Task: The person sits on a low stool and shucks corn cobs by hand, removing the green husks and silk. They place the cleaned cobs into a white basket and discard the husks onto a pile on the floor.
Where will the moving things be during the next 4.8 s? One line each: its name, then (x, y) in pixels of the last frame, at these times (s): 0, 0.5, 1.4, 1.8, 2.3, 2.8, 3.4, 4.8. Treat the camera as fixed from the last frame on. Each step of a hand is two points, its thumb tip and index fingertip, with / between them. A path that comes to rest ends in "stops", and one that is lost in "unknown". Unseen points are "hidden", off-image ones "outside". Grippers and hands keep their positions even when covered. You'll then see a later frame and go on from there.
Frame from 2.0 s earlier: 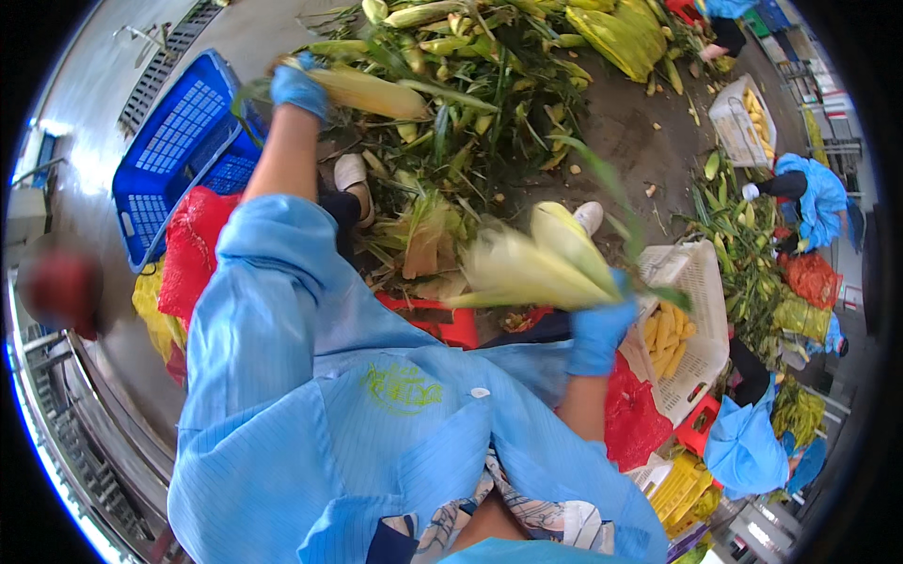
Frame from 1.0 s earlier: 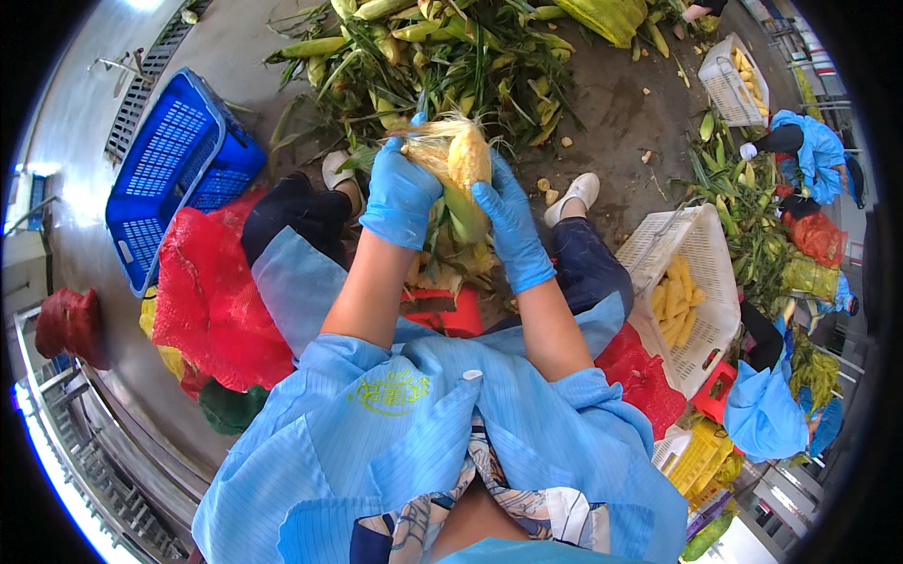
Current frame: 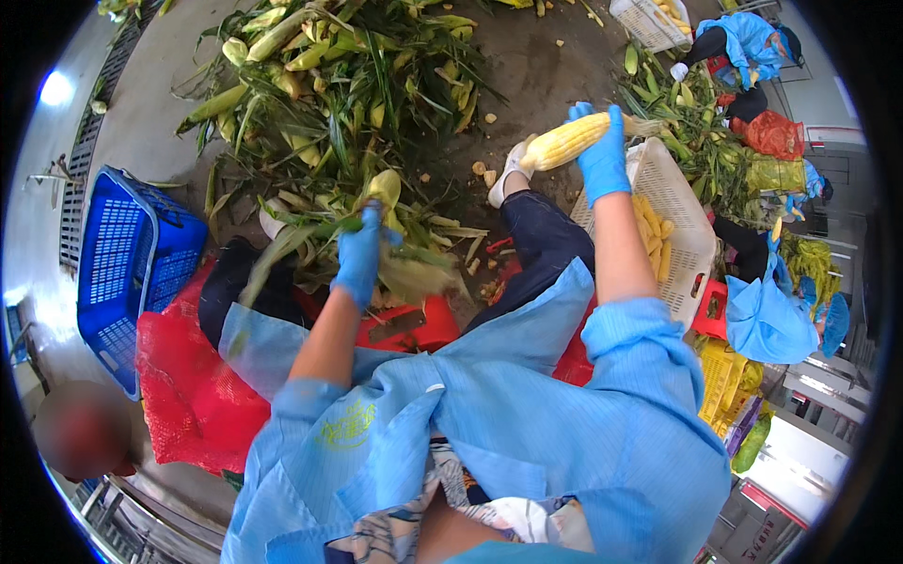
ear of corn: (567, 141) (445, 198) (375, 162) (349, 145) (382, 170) (378, 206) (372, 218) (393, 202)
tuft of corn silk: hidden hidden (425, 214) (454, 193) (441, 193) (433, 239) (490, 212) (467, 184)
left hand: (379, 209)/(382, 220) (455, 245)/(422, 198) (352, 151)/(390, 150) (339, 140)/(361, 128) (407, 174)/(384, 148) (384, 176)/(390, 182) (362, 195)/(397, 199) (372, 175)/(402, 179)
right hand: (615, 107)/(586, 104) (457, 148)/(435, 150) (496, 176)/(489, 226) (426, 208)/(421, 189) (404, 227)/(420, 199) (399, 284)/(435, 270) (472, 217)/(458, 223) (453, 199)/(454, 164)

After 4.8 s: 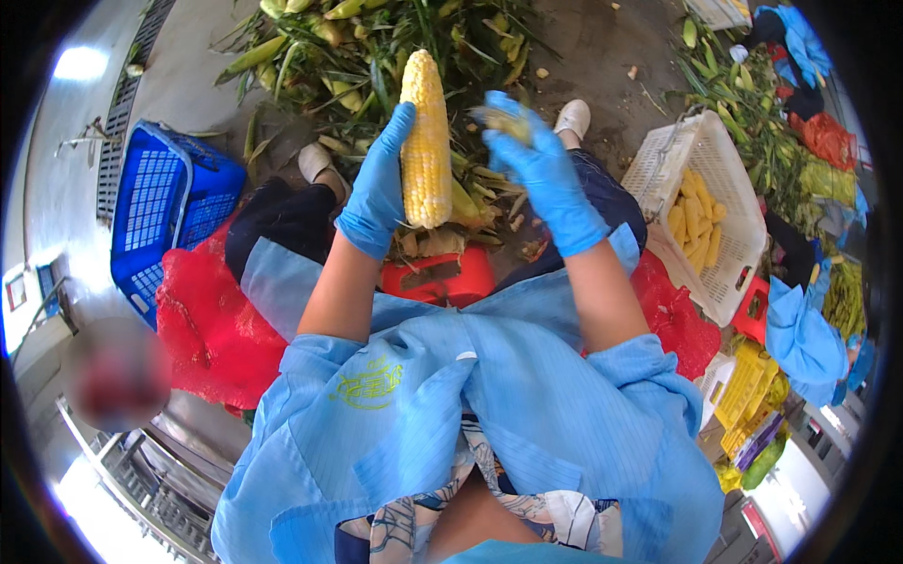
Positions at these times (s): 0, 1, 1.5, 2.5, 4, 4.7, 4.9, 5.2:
ear of corn: (425, 140) (391, 118) (439, 177) (450, 173) (554, 185) (544, 154) (594, 158) (732, 216)
tuft of corn silk: (505, 124) (459, 242) (477, 120) hidden hidden hidden hidden hidden
left hand: (402, 110)/(436, 118) (345, 104)/(389, 85) (410, 132)/(457, 148) (437, 155)/(454, 153) (527, 121)/(538, 136) (529, 166)/(533, 184) (547, 215)/(541, 241) (465, 170)/(473, 188)
right hand: (489, 137)/(492, 104) (447, 244)/(452, 232) (451, 132)/(467, 112) (667, 397)/(689, 383) (571, 232)/(566, 199) (563, 151)/(525, 138) (614, 163)/(576, 145) (744, 207)/(730, 191)

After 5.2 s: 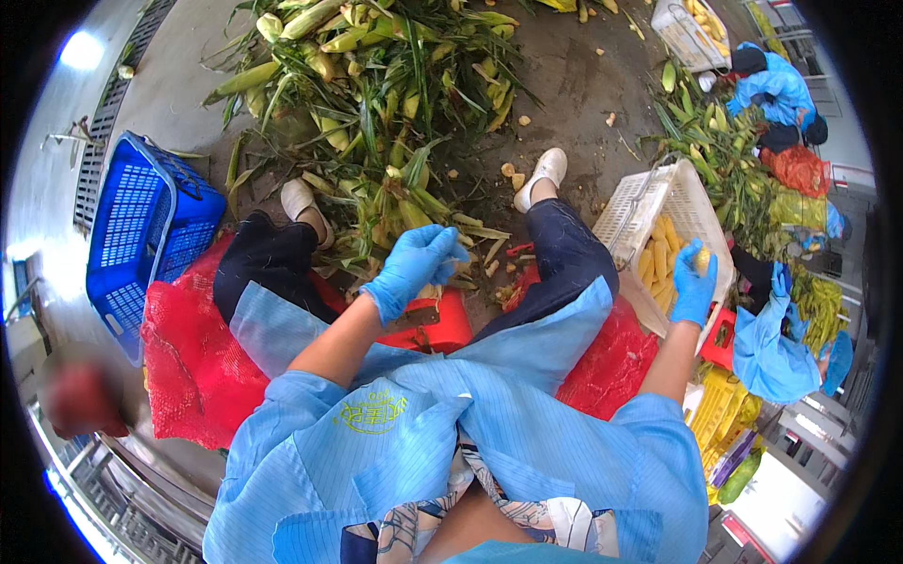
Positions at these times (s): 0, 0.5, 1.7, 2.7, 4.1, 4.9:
ear of corn: hidden (404, 98) (404, 98) (392, 102) (445, 224) (428, 187)
left hand: (453, 230)/(459, 247) (390, 195)/(401, 193) (397, 205)/(406, 199) (393, 202)/(401, 195) (452, 235)/(428, 188) (418, 168)/(437, 168)
right hand: (711, 252)/(699, 237) (427, 128)/(420, 124) (407, 118)/(404, 120) (390, 106)/(392, 114) (481, 188)/(471, 184) (445, 181)/(440, 173)

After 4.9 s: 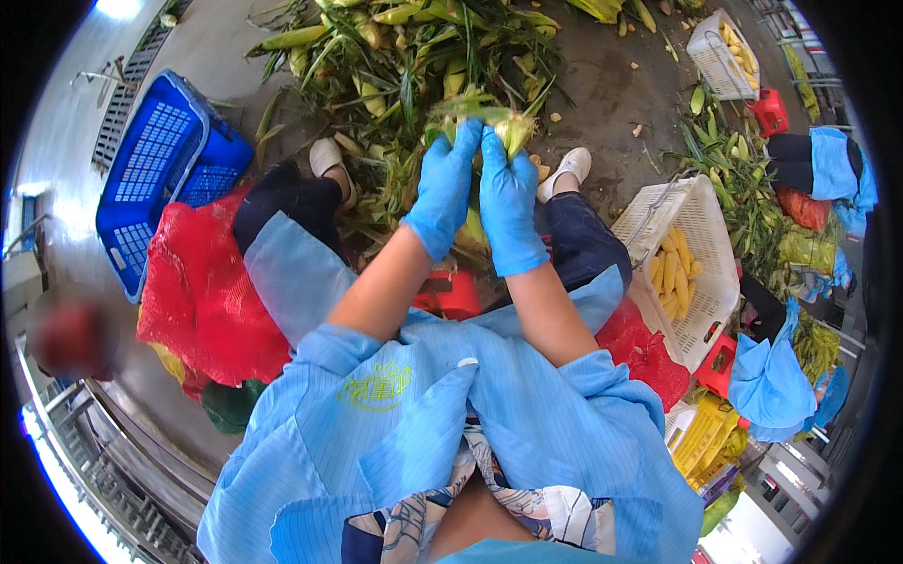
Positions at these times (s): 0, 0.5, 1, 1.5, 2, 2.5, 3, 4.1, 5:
ear of corn: (477, 130) (475, 126) (485, 176) (510, 162) (457, 109) (458, 119) (396, 113) (410, 150) (452, 187)
bunch of corn husks: hidden hidden hidden hidden (495, 74) (566, 104) (610, 149) hidden hidden
left hand: (465, 120)/(479, 129) (441, 90)/(465, 92) (404, 95)/(423, 90) (482, 204)/(474, 150) (480, 133)/(482, 118) (471, 119)/(480, 105) (387, 82)/(396, 95) (391, 112)/(405, 124) (475, 192)/(470, 200)
right hand: (488, 135)/(483, 130) (526, 118)/(514, 107) (587, 179)/(577, 189) (636, 106)/(619, 78) (455, 174)/(474, 134) (520, 136)/(506, 127) (589, 168)/(564, 202) (521, 164)/(502, 156) (457, 275)/(465, 269)

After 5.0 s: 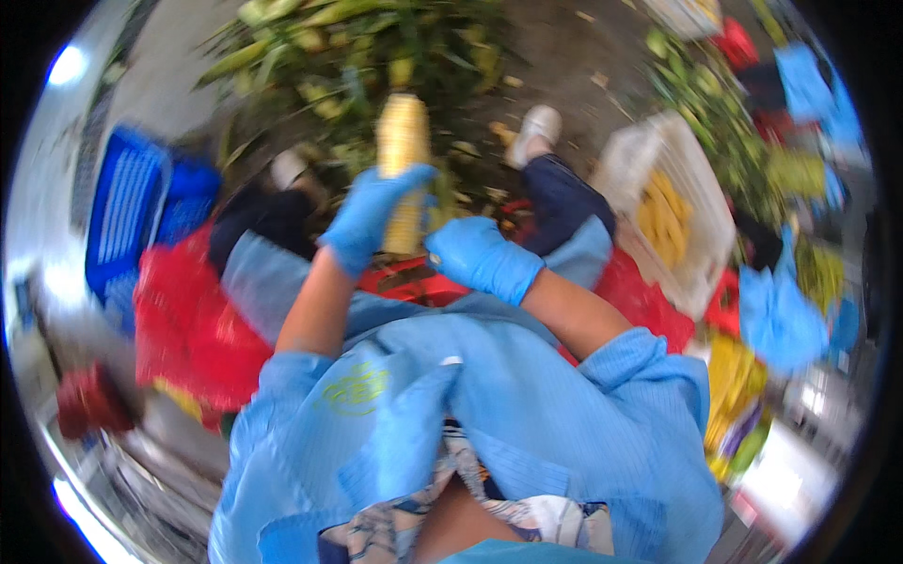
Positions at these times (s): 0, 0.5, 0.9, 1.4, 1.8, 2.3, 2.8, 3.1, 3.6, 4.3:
ear of corn: (404, 172) (403, 172) (483, 192) (397, 153) (438, 165) (473, 121) (421, 169) (427, 135) (688, 209) hidden
left hand: (427, 172)/(426, 181) (401, 157)/(414, 151) (488, 233)/(477, 180) (393, 156)/(407, 137) (404, 173)/(455, 183) (450, 162)/(438, 140) (370, 158)/(397, 192) (428, 157)/(432, 177) (373, 160)/(383, 176) (400, 198)/(394, 166)
right hand: (431, 259)/(438, 251) (689, 359)/(702, 343) (537, 203)/(576, 131) (437, 243)/(434, 232) (494, 99)/(440, 83) (493, 93)/(472, 97) (461, 177)/(431, 119) (446, 183)/(456, 125) (698, 195)/(699, 191) (388, 90)/(390, 95)

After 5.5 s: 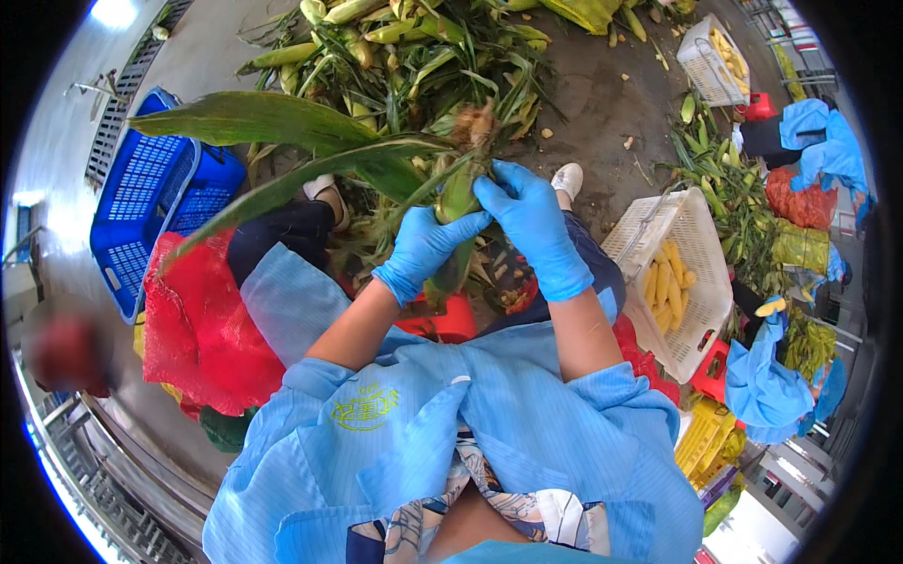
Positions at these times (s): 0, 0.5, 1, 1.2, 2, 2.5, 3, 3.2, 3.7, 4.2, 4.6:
ear of corn: (459, 190) (455, 184) (431, 153) (392, 137) (464, 165) (479, 173) (392, 145) (380, 136) (466, 147) (478, 179) (376, 134)
left hand: (485, 219)/(474, 204) (475, 214)/(460, 188) (374, 86)/(395, 86) (315, 82)/(330, 85) (458, 147)/(466, 138) (466, 166)/(440, 136) (349, 92)/(368, 89) (327, 86)/(341, 84) (490, 169)/(449, 112) (504, 190)/(481, 145) (324, 80)/(347, 83)
right hand: (482, 185)/(485, 168) (504, 177)/(486, 169) (477, 186)/(478, 177) (509, 252)/(505, 233) (468, 163)/(469, 141) (516, 159)/(503, 146) (499, 216)/(526, 187) (526, 212)/(536, 193) (450, 155)/(472, 123) (515, 143)/(491, 143) (549, 225)/(519, 218)

